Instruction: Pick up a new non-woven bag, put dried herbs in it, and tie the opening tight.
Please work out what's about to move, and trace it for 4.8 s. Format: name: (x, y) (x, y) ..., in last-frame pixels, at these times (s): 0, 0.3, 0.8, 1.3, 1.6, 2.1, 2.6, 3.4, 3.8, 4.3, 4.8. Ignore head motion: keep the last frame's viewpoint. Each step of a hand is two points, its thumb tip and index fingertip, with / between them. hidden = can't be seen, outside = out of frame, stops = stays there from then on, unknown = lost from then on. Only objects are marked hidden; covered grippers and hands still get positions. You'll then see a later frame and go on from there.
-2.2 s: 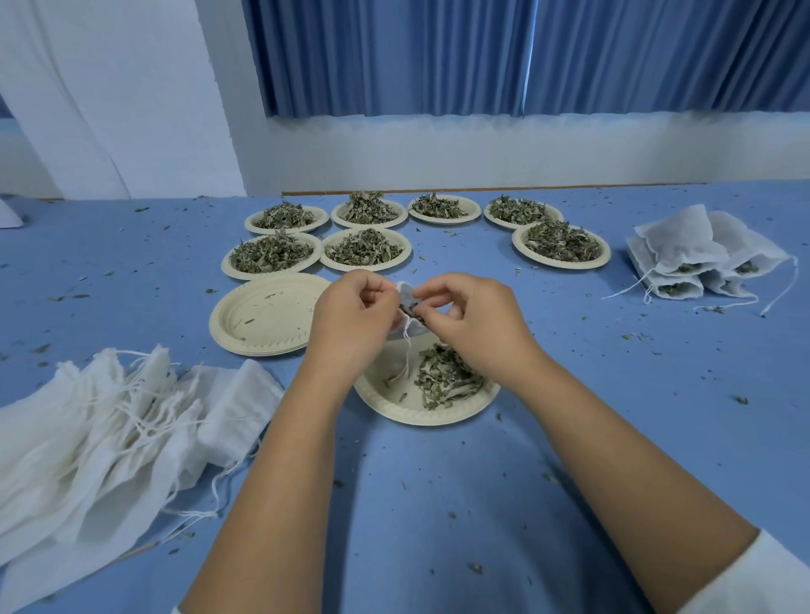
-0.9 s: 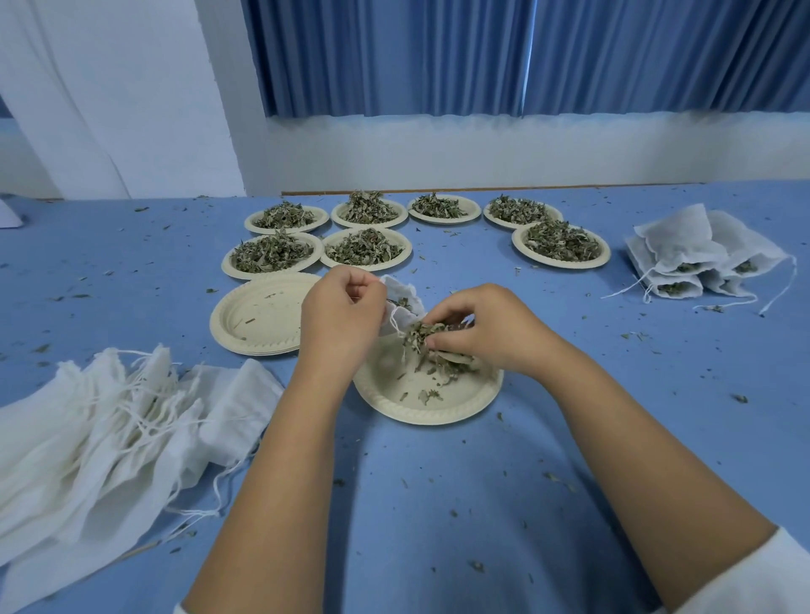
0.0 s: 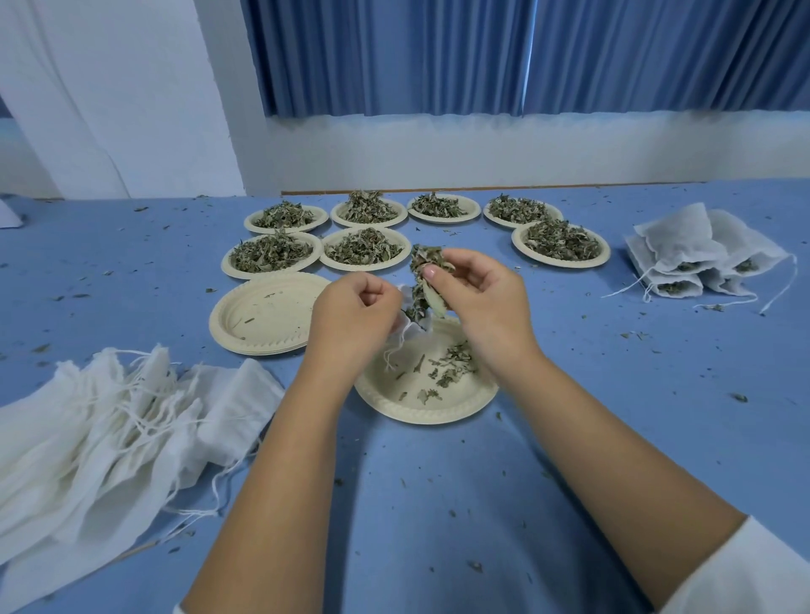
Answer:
white non-woven drawstring bag: (402, 314) (402, 320) (397, 325) (403, 344) (404, 331) (408, 335) (407, 319) (410, 323) (402, 317) (410, 323) (409, 330)
clump of dried herbs: (428, 281) (422, 286) (408, 299) (411, 318) (409, 309) (415, 314) hidden hidden hidden hidden hidden
right hand: (424, 269)/(434, 252) (417, 282)/(431, 268) (407, 308)/(407, 296) (427, 329)/(412, 336) (410, 308)/(413, 316) (415, 308)/(431, 306) (408, 312)/(396, 315) (418, 313)/(406, 310) (408, 327)/(411, 312) (414, 307)/(417, 307) (410, 339)/(400, 353)

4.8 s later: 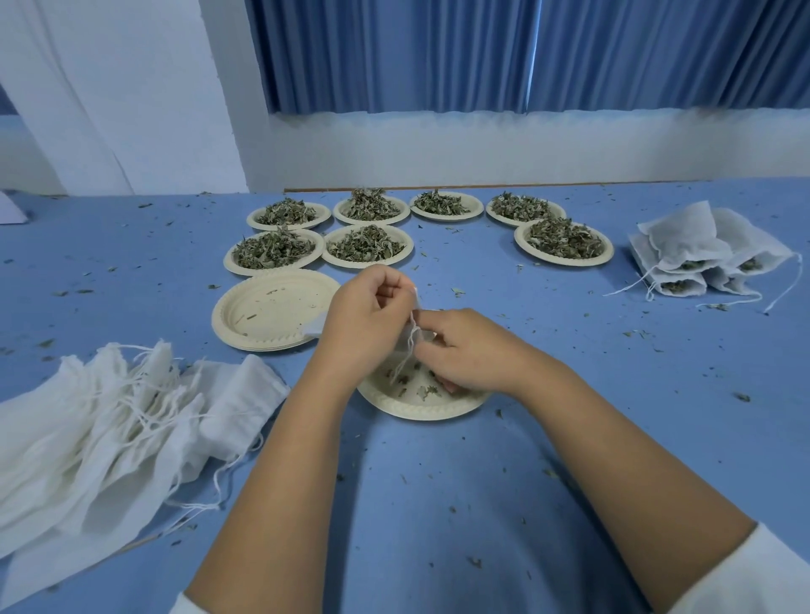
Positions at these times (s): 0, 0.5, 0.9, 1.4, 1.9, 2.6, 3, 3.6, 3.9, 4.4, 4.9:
white non-woven drawstring bag: (410, 327) (405, 312) (402, 301) (394, 291) (394, 293) (394, 292) (394, 294) (396, 296) (399, 300) (405, 312) (405, 312)
pinch of dried herb scraps: (445, 368) (445, 368) (445, 368) (445, 368) (414, 377) (425, 359) (422, 362) (427, 362) (446, 320) (420, 292) (420, 300)
left hand: (401, 292)/(414, 290) (387, 284)/(400, 283) (372, 272)/(385, 269) (361, 266)/(369, 264) (363, 267)/(372, 264) (362, 266)/(372, 263) (361, 268)/(372, 264) (363, 270)/(375, 265) (367, 272)/(378, 271) (392, 285)/(403, 284) (390, 287)/(403, 285)
right hand: (411, 336)/(401, 350) (426, 329)/(399, 320) (441, 304)/(426, 303) (438, 338)/(405, 340) (401, 400)/(409, 370) (403, 372)/(401, 366) (408, 372)/(405, 368) (424, 366)/(410, 369) (429, 333)/(425, 321) (402, 298)/(423, 281) (408, 304)/(411, 289)

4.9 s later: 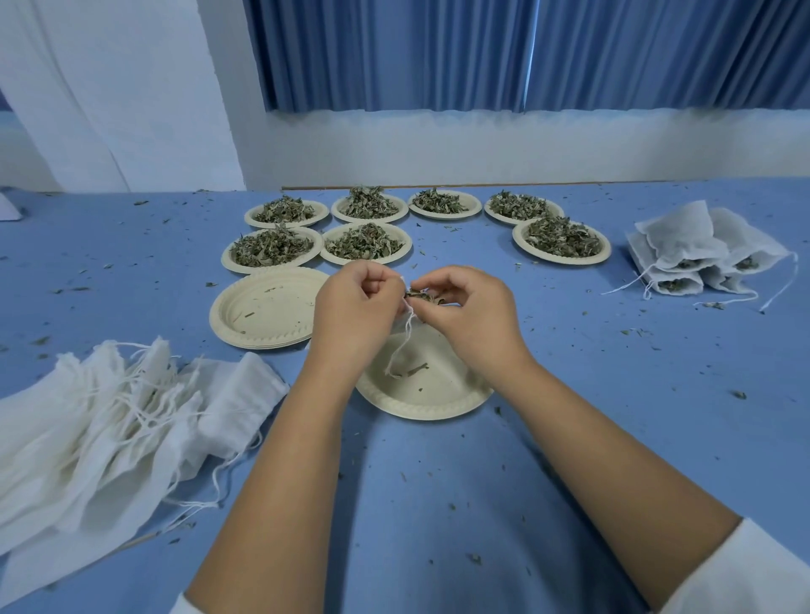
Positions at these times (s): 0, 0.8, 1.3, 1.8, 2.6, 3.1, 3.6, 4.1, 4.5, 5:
white non-woven drawstring bag: (404, 310) (408, 314) (402, 302) (402, 302) (402, 300) (403, 304) (408, 314) (409, 293) (421, 311) (380, 283)
left hand: (389, 285)/(402, 283) (398, 289)/(408, 289) (374, 279)/(385, 278) (373, 279)/(385, 278) (371, 276)/(382, 277) (386, 279)/(397, 277) (407, 293)/(418, 292) (385, 267)/(397, 268) (416, 291)/(427, 292) (348, 258)/(359, 256)
right hand: (407, 302)/(410, 287) (409, 303)/(418, 298) (454, 298)/(428, 300) (449, 333)/(412, 331) (434, 345)/(434, 353) (412, 286)/(407, 279) (414, 315)/(408, 310) (419, 288)/(426, 309) (422, 302)/(438, 321) (432, 353)/(430, 368)

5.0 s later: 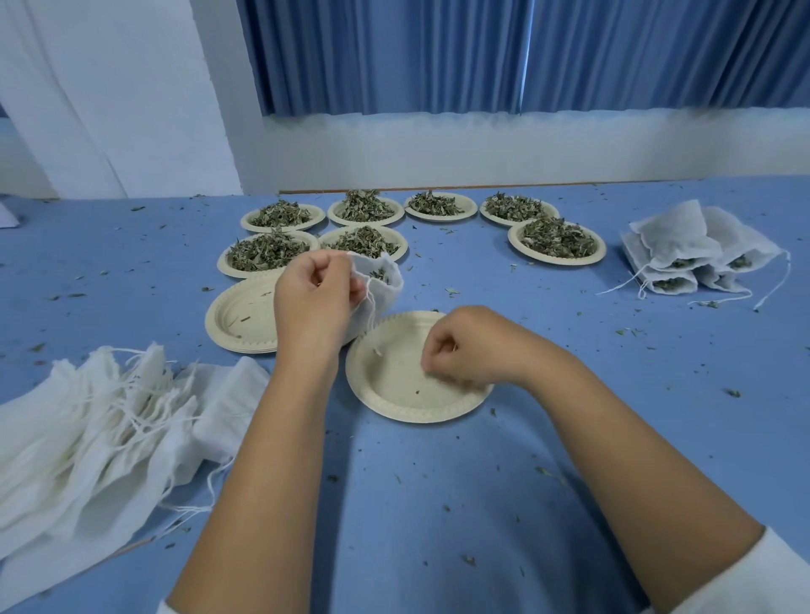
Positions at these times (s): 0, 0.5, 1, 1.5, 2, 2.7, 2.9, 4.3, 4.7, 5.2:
white non-woven drawstring bag: (373, 286) (377, 289) (402, 303) (401, 299) (366, 278) (298, 234) (299, 241) (457, 275) (576, 239) (630, 243)
beige paper plate: (420, 367) (420, 367) (420, 367) (420, 367) (415, 365) (305, 304) (282, 308) stops
left hand: (341, 262)/(352, 259) (347, 264)/(359, 263) (378, 274)/(388, 278) (373, 271)/(385, 274) (332, 249)/(343, 251) (254, 218)/(263, 219) (252, 226)/(260, 225) (471, 311)/(457, 274) (585, 287)/(601, 263) (642, 275)/(635, 250)
right hand: (426, 355)/(425, 370) (433, 379)/(433, 384) (421, 287)/(417, 291) (435, 284)/(426, 281) (461, 323)/(442, 322) (345, 290)/(342, 298) (346, 285)/(349, 282) (500, 290)/(492, 290) (608, 265)/(612, 243) (647, 264)/(650, 272)

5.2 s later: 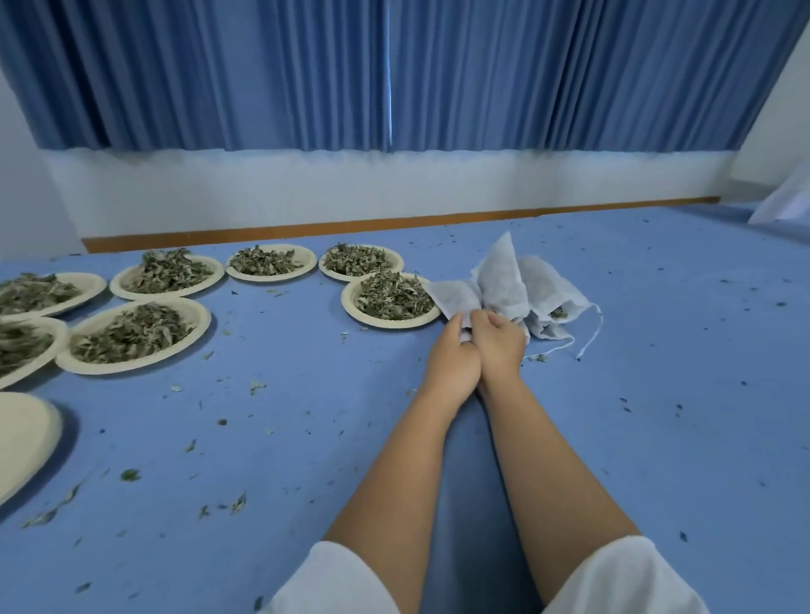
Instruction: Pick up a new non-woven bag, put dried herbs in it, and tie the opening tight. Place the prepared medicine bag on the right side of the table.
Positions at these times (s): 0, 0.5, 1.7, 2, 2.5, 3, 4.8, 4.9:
white non-woven drawstring bag: (457, 301) (485, 298) (485, 306) stops
paper plate of dried herbs: (392, 299) (392, 299) (392, 297) (394, 303) (315, 349) (141, 468) (103, 558) (103, 558)
herb-filled white bag: (553, 290) (579, 281) (606, 308) stops
left hand: (469, 339)/(463, 308) (482, 341)/(486, 318) (390, 337)/(393, 317) (389, 338)/(387, 321) (286, 383)/(277, 368) (70, 467)/(54, 452) unknown
right hand: (476, 322)/(476, 334) (507, 319)/(499, 324) (401, 331)/(393, 320) (399, 336)/(390, 326) (340, 379)/(325, 370) (248, 482)/(222, 478) outside outside

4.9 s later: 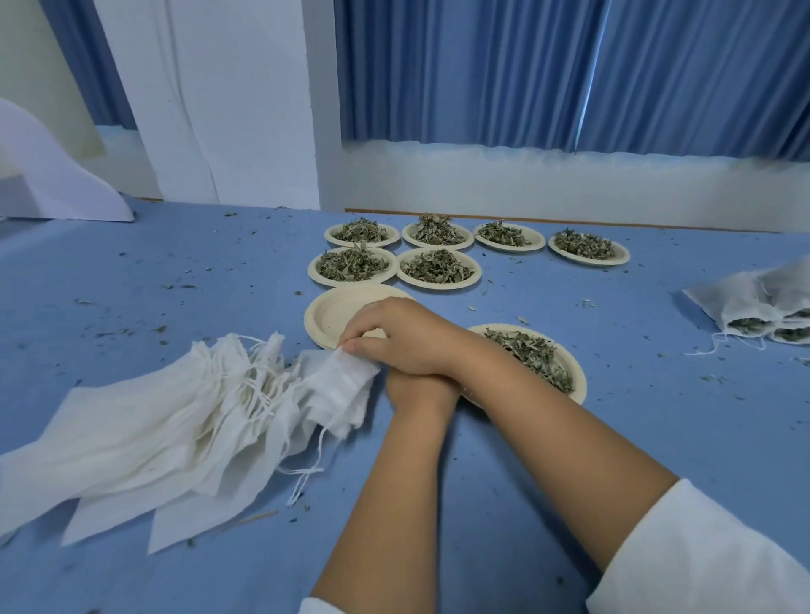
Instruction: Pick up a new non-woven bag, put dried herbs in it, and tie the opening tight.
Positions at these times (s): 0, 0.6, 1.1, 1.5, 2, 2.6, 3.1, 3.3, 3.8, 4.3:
white non-woven drawstring bag: (337, 389) (407, 263) (477, 279) (472, 286) (483, 289) (489, 283) (470, 297) (473, 319) (460, 304) (467, 302)
clump of dried herbs: hidden hidden hidden hidden hidden hidden (502, 353) (502, 353) (515, 327) (536, 300)
right hand: (347, 342)/(342, 345) (458, 273)/(449, 281) (500, 293)/(486, 296) (498, 280)/(494, 278) (506, 294)/(501, 302) (509, 303)/(508, 305) (498, 371)/(497, 338) (504, 365)/(498, 337) (517, 321)/(517, 304) (536, 294)/(540, 279)

